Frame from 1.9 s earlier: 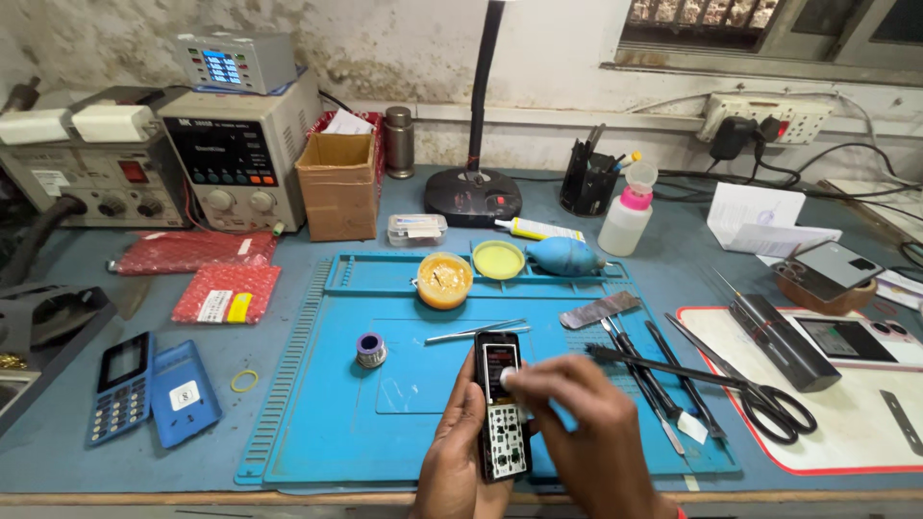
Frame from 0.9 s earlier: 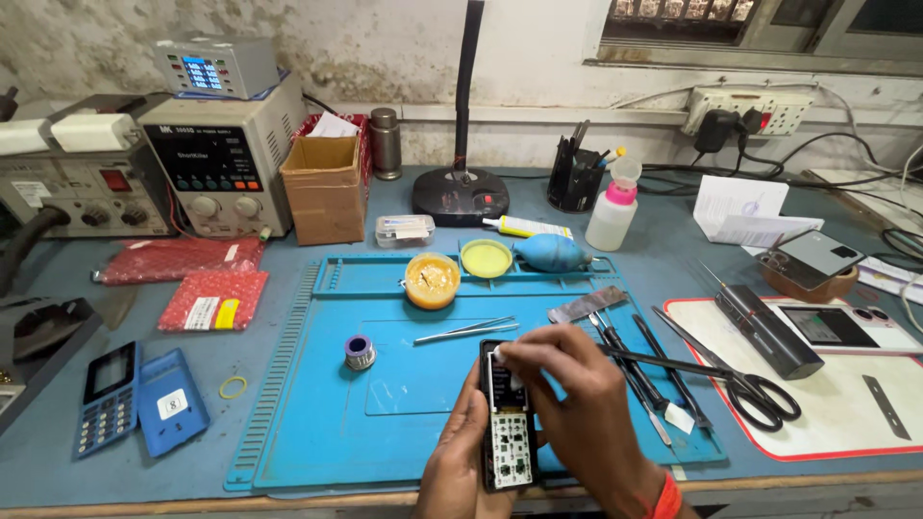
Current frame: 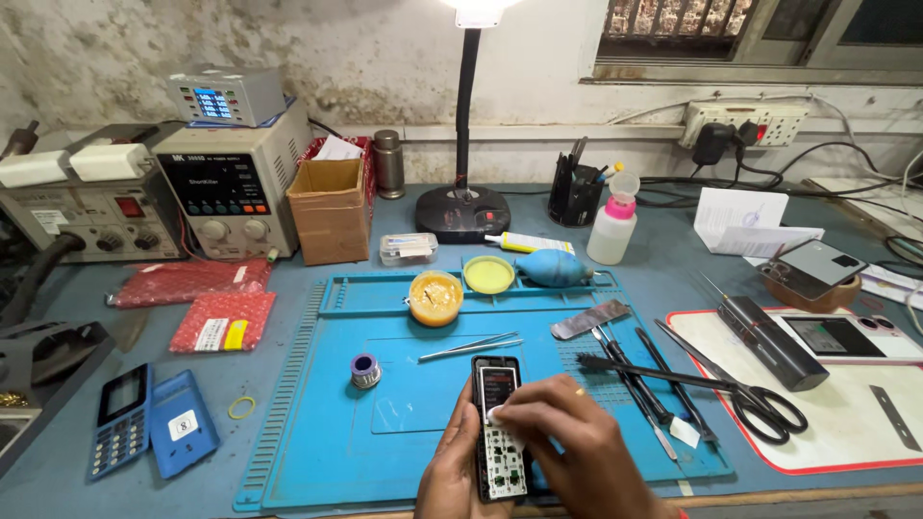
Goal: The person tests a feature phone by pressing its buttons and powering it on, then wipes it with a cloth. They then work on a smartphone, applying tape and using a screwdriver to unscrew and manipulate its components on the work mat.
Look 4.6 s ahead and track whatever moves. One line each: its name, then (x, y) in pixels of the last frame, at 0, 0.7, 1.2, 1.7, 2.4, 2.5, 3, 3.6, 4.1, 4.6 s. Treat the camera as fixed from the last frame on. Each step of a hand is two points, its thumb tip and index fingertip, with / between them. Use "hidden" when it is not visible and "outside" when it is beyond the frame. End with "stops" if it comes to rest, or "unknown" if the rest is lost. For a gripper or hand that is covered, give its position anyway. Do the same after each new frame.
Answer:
white cleaning cloth: (496, 415) (485, 418) (488, 398) (500, 378) (529, 426) (526, 423) hidden hidden hidden hidden
right hand: (509, 428)/(500, 408) (505, 439)/(497, 415) (504, 413)/(497, 394) (510, 388)/(506, 368) (539, 433)/(524, 410) (532, 441)/(518, 409) (518, 445)/(512, 409) (518, 444)/(507, 415) (518, 447)/(507, 413) (520, 437)/(505, 413)

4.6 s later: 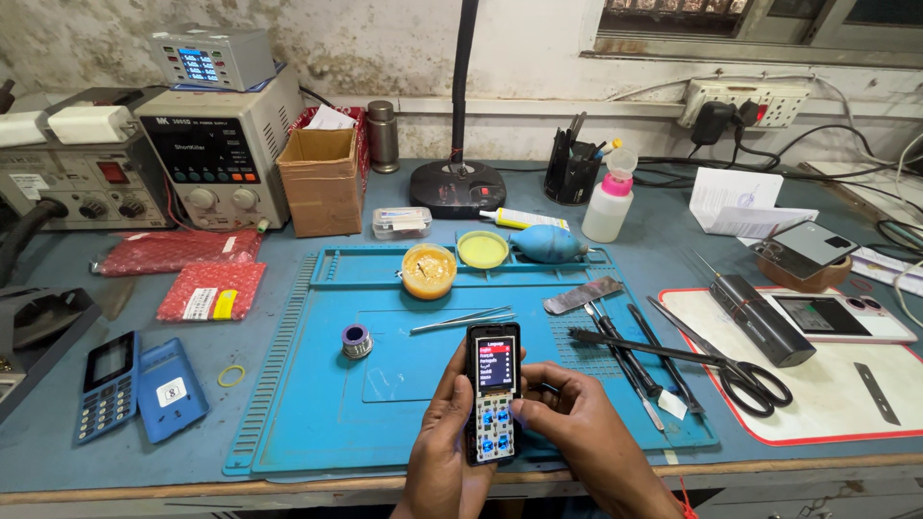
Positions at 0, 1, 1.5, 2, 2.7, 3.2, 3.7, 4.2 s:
black feature phone body: (493, 394) (496, 392) (497, 394) (497, 397) (462, 387) (459, 389) (454, 388) (411, 365)
white cleaning cloth: hidden hidden hidden hidden (525, 391) (522, 392) (528, 394) (562, 390)
left hand: (460, 376)/(480, 333) (462, 378)/(482, 333) (463, 378)/(484, 334) (462, 379)/(485, 334) (424, 362)/(455, 326) (422, 364)/(452, 329) (418, 363)/(445, 325) (374, 346)/(391, 306)
right hand: (512, 405)/(498, 381) (511, 411)/(498, 379) (513, 414)/(498, 382) (512, 416)/(498, 383) (530, 390)/(523, 377) (531, 390)/(522, 378) (533, 392)/(526, 385) (569, 390)/(563, 374)

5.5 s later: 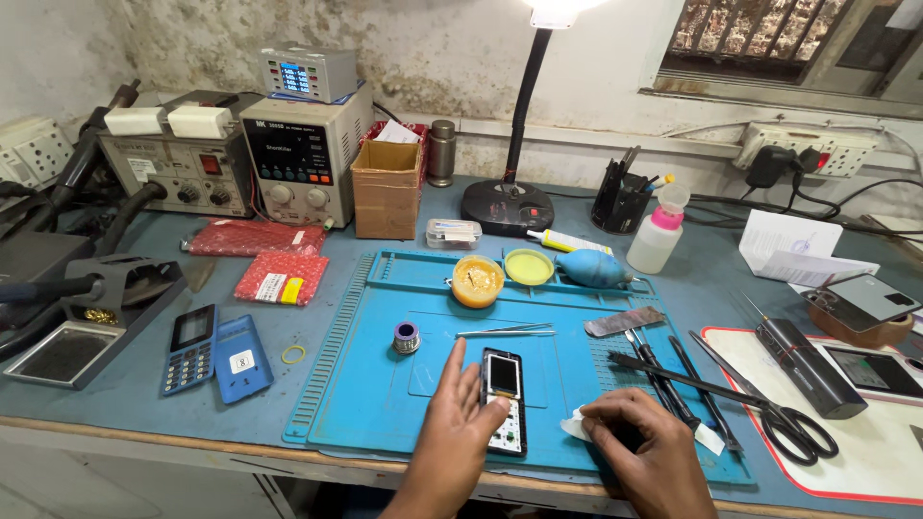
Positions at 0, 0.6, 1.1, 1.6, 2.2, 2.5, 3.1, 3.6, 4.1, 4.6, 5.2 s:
white cleaning cloth: (577, 425) (576, 417) (570, 412) (565, 422) (571, 414) (540, 402) (539, 385) (611, 377) (614, 388) stops
blue phone front cover with keypad: (189, 349) (189, 349) (184, 335) (187, 336) (381, 353) (526, 416) (543, 426) (524, 414) (564, 427) (575, 379) (541, 349)
left hand: (504, 397)/(459, 341) (226, 342)/(176, 314) (233, 341)/(163, 303) (223, 334)/(147, 297) (349, 336)/(371, 289) (496, 402)/(521, 347) (517, 430)/(526, 364) (476, 406)/(505, 345) (527, 421)/(525, 369) (476, 385)/(451, 347) (478, 403)/(430, 345)
right hand: (590, 424)/(588, 412) (584, 408)/(586, 399) (580, 404)/(583, 398) (574, 416)/(575, 409) (581, 415)/(580, 401) (557, 413)/(559, 389) (544, 397)/(563, 376) (624, 379)/(628, 364) (546, 452)/(543, 415) (569, 372)/(558, 341) (531, 359)/(531, 334)

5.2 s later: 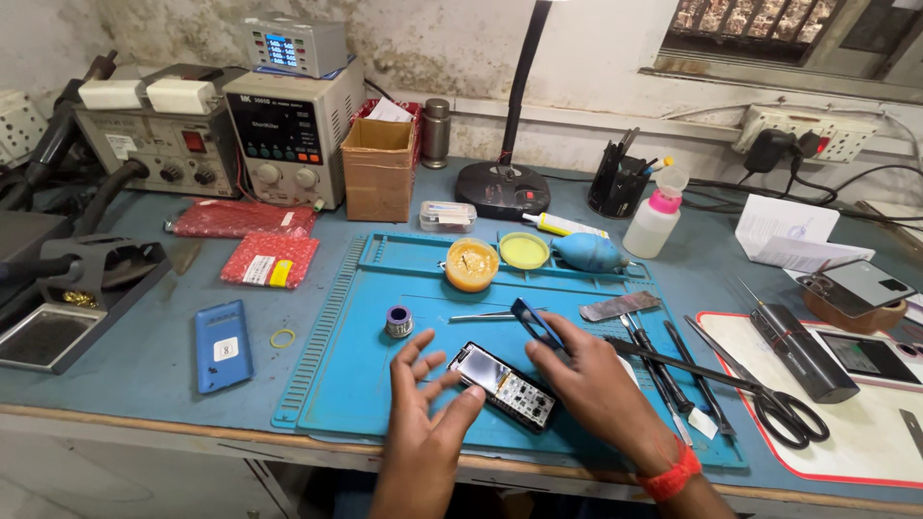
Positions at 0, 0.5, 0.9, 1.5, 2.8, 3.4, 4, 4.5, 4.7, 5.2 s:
black feature phone body: (505, 386) (487, 377) (487, 384) (491, 379) (569, 380) (546, 391) (518, 404) (518, 408) (528, 407) (556, 409)
blue phone front cover with keypad: (545, 334) (491, 373) (492, 381) (494, 376) (556, 379) (533, 390) (509, 407) (512, 406) (524, 405) (546, 410)
left hand: (480, 389)/(429, 330) (457, 394)/(437, 318) (456, 396)/(436, 320) (474, 375)/(455, 332) (549, 395)/(550, 362) (520, 352)/(521, 336) (501, 411)/(500, 389) (501, 410)/(498, 391) (492, 396)/(501, 379) (534, 418)/(534, 386)
right hand: (533, 345)/(532, 319) (490, 386)/(484, 343) (484, 399)/(482, 352) (485, 395)/(485, 351) (571, 388)/(561, 359) (537, 412)/(536, 377) (524, 423)/(519, 391) (526, 419)/(521, 390) (540, 426)/(540, 397) (553, 427)/(549, 385)

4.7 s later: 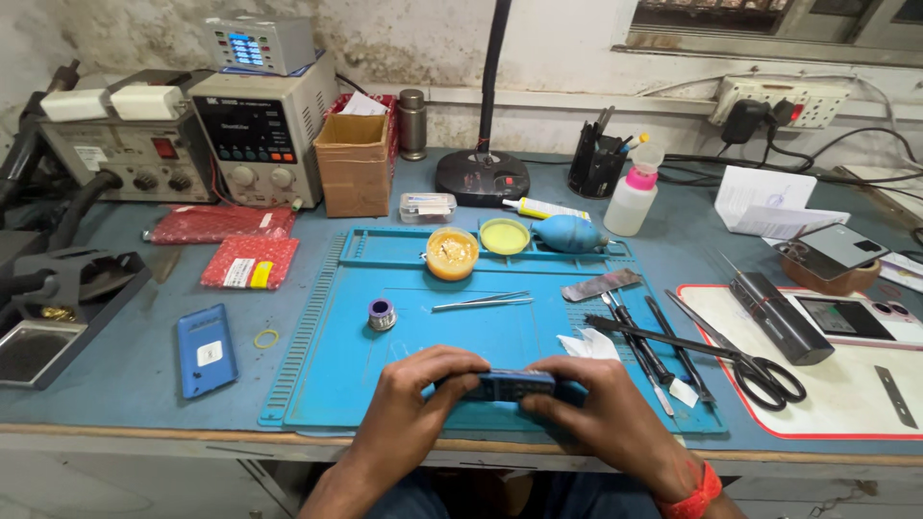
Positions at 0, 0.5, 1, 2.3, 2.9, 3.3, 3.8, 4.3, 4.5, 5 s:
black feature phone body: (505, 385) (526, 383) (529, 403) (493, 370) (494, 390) (496, 388) (486, 384) (513, 335) (502, 363) (504, 389)
blue phone front cover with keypad: (508, 385) (526, 388) (529, 406) (493, 371) (494, 393) (496, 391) (486, 388) (513, 333) (502, 363) (504, 392)
left hand: (475, 378)/(483, 361) (513, 396)/(513, 365) (516, 412)/(514, 383) (460, 373)/(461, 347) (488, 401)/(484, 376) (482, 399)/(483, 374) (458, 397)/(464, 372) (498, 357)/(500, 327) (488, 381)/(485, 355) (494, 403)/(490, 380)
right hand: (525, 404)/(525, 377) (534, 404)/(529, 363) (546, 414)/(533, 382) (522, 384)/(514, 360) (508, 405)/(498, 375) (511, 402)/(502, 374) (524, 404)/(511, 372) (500, 379)/(494, 345) (522, 390)/(530, 330) (524, 399)/(515, 376)

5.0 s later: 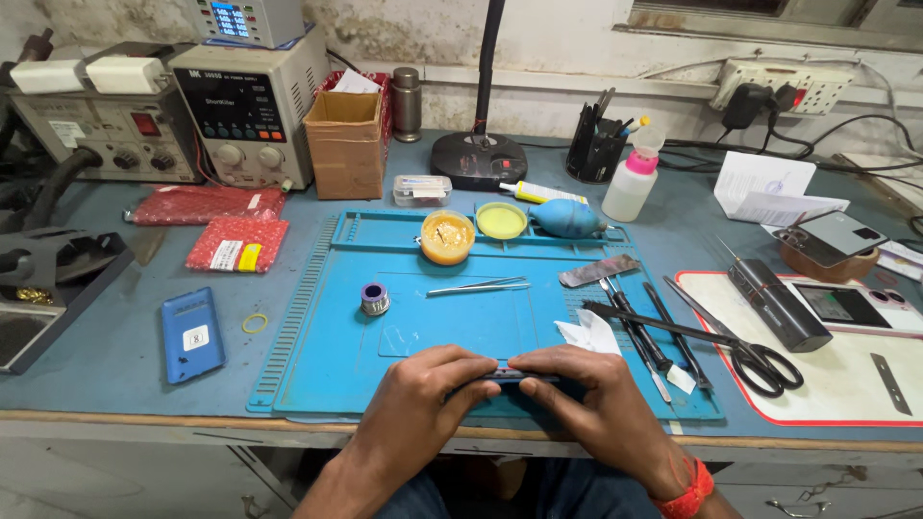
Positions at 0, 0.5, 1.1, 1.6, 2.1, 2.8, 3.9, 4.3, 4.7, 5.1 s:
black feature phone body: (505, 376) (513, 367) (559, 318) (546, 329) (508, 325) (493, 357) stops
blue phone front cover with keypad: (505, 379) (513, 367) (563, 315) (549, 327) (508, 322) (489, 367) stops
left hand: (494, 390)/(490, 367) (464, 337)/(462, 310) (485, 334)/(488, 302) (451, 322)/(452, 289) (438, 335)/(443, 312) (187, 345)/(180, 333) (188, 365)/(192, 351) (292, 353)/(302, 327) (434, 368)/(438, 353) (391, 365)/(401, 352)
right hand: (525, 386)/(516, 363) (515, 381)/(509, 328) (572, 297)/(507, 315) (553, 316)/(528, 318) (496, 342)/(498, 308) (489, 381)/(483, 331) (491, 381)/(483, 333) (485, 383)/(482, 336) (487, 384)/(485, 339) (495, 382)/(488, 338)

